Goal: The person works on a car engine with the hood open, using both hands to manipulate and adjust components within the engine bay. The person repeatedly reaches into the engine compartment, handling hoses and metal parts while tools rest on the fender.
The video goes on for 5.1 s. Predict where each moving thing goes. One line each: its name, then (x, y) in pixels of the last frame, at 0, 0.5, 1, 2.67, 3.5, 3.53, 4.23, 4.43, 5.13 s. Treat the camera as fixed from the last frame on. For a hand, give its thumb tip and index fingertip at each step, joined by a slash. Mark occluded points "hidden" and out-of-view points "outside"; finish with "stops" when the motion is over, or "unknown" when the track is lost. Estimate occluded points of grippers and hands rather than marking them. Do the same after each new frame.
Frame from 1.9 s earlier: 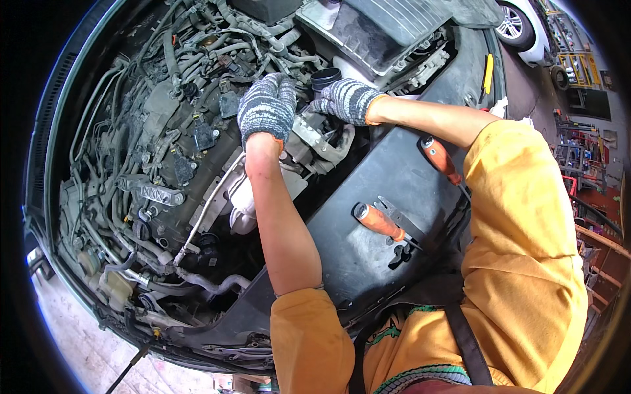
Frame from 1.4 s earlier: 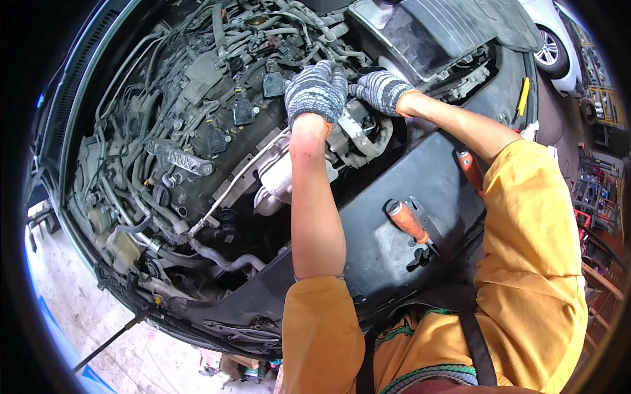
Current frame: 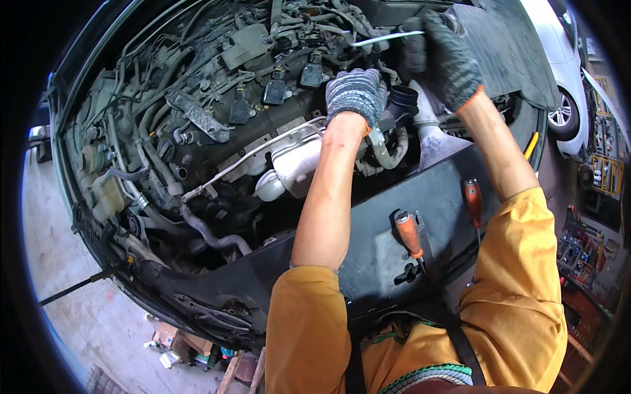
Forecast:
right hand: (433, 15)/(417, 23) (424, 110)/(417, 107) (392, 110)/(392, 111) (394, 119)/(397, 112) (407, 151)/(406, 150) (407, 153)/(406, 151) (401, 158)/(405, 153) (398, 158)/(398, 153) (407, 127)/(406, 124)

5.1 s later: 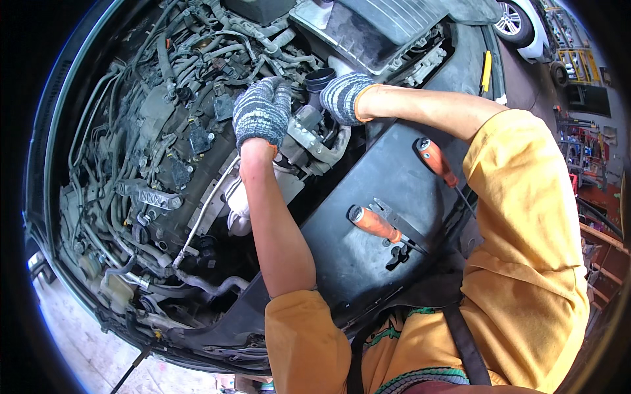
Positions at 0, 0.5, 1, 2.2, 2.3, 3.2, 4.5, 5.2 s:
right hand: (338, 111)/(337, 106) (328, 113)/(325, 106) (328, 112)/(326, 106) (316, 102)/(316, 92) (310, 101)/(314, 95) (337, 127)/(337, 120) (345, 146)/(346, 139) (330, 113)/(326, 110)

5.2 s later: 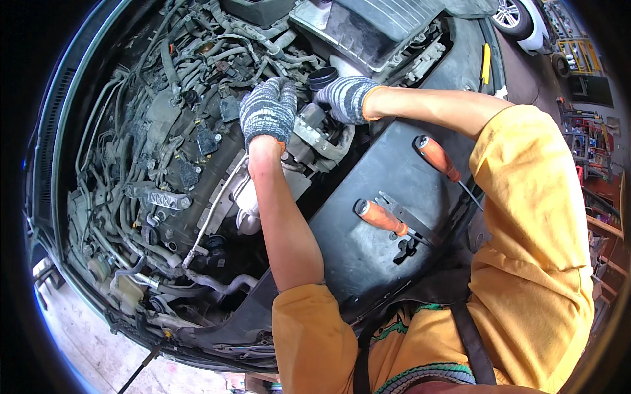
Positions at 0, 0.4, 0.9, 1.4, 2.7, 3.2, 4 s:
right hand: (334, 110)/(329, 108) (333, 107)/(329, 106) (315, 109)/(322, 102) (313, 108)/(321, 104) (357, 134)/(361, 129) (358, 142)/(356, 133) (345, 118)/(336, 118)

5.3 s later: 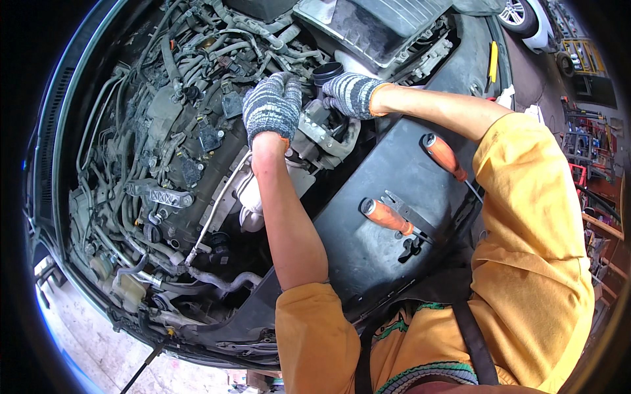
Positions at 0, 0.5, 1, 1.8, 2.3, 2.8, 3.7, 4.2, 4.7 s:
left hand: (295, 80)/(286, 79) (292, 81)/(282, 81) (291, 83)/(282, 82) (293, 81)/(283, 80) (292, 82)/(282, 80) (292, 81)/(282, 81) (292, 82)/(281, 82) (289, 82)/(279, 81) (294, 70)/(287, 66)
right hand: (323, 103)/(328, 101) (311, 98)/(321, 96) (316, 100)/(326, 98) (332, 105)/(334, 101) (329, 108)/(330, 103) (316, 104)/(323, 98) (354, 143)/(363, 134) (348, 142)/(354, 133) (358, 81)/(358, 85)

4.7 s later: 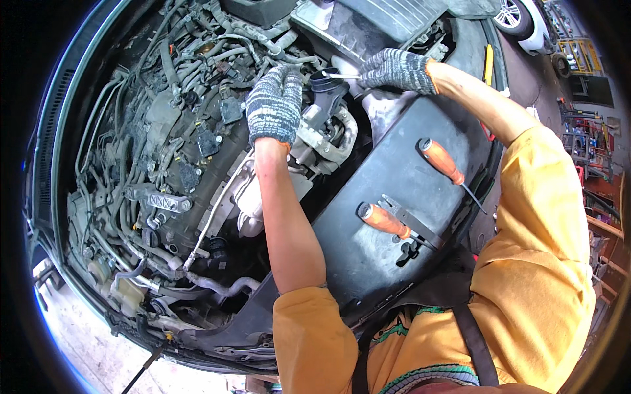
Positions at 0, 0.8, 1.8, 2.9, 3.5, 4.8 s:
silver metal wrench: (350, 76) hidden (350, 112) (354, 113) (348, 116) (349, 120)
left hand: (295, 73)/(288, 69) (358, 108)/(350, 109) (309, 83)/(304, 78) stops
right hand: (359, 85)/(359, 89) (366, 100)/(371, 102) (362, 101)/(369, 99) (373, 111)/(380, 109) (364, 110)/(363, 107) (365, 110)/(357, 112)

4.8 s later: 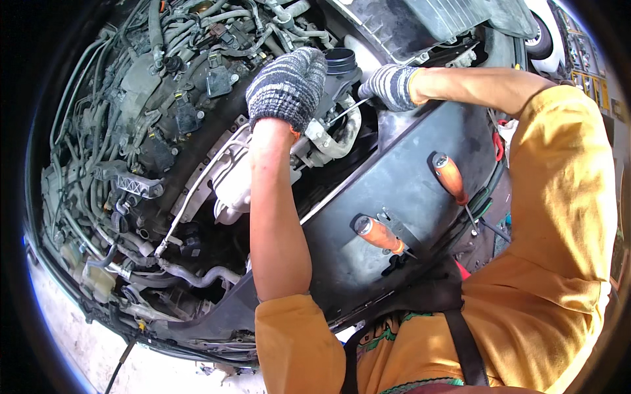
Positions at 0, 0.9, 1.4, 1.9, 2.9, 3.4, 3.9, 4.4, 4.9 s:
left hand: (320, 62)/(312, 55) (321, 61)/(313, 56) (318, 63)/(311, 58) (316, 62)/(307, 59) (320, 61)/(310, 56) (323, 58)/(309, 54) (322, 63)/(308, 59) (319, 64)/(305, 61) (328, 81)/(326, 47)
right hand: (371, 100)/(361, 100) (375, 97)/(374, 95) (365, 104)/(364, 100) (372, 94)/(362, 91) (370, 92)/(370, 81) unknown

